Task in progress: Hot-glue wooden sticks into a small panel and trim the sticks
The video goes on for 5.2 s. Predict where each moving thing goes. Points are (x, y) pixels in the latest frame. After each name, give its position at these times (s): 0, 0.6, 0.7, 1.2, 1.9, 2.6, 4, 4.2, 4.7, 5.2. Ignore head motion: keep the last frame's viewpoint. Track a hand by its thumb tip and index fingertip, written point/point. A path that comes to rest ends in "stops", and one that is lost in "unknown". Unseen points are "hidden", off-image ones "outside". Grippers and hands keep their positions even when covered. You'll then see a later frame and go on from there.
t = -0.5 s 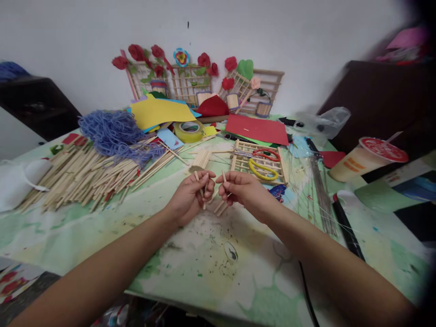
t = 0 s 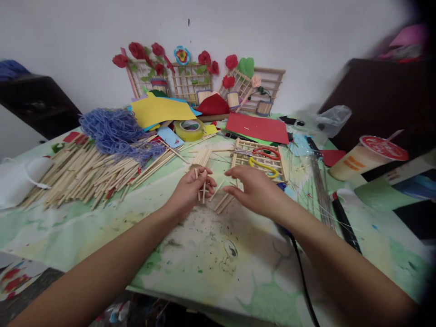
short wooden stick: (204, 191) (215, 193) stops
left hand: (211, 171)/(211, 173) (228, 201)/(224, 176) (229, 205)/(225, 177) (221, 190)/(221, 174) (229, 198)/(232, 200) (234, 192)/(242, 187) (218, 183)/(220, 190) (215, 176)/(215, 173) (204, 168)/(204, 166) (196, 156)/(193, 153)
right hand: (227, 189)/(224, 181) (255, 187)/(250, 186) (251, 191)/(248, 189) (246, 195)/(247, 195) (234, 178)/(235, 187) (241, 180)/(240, 208) (271, 177)/(248, 178) (259, 185)/(257, 183) (217, 210)/(229, 188) (203, 205)/(226, 176)

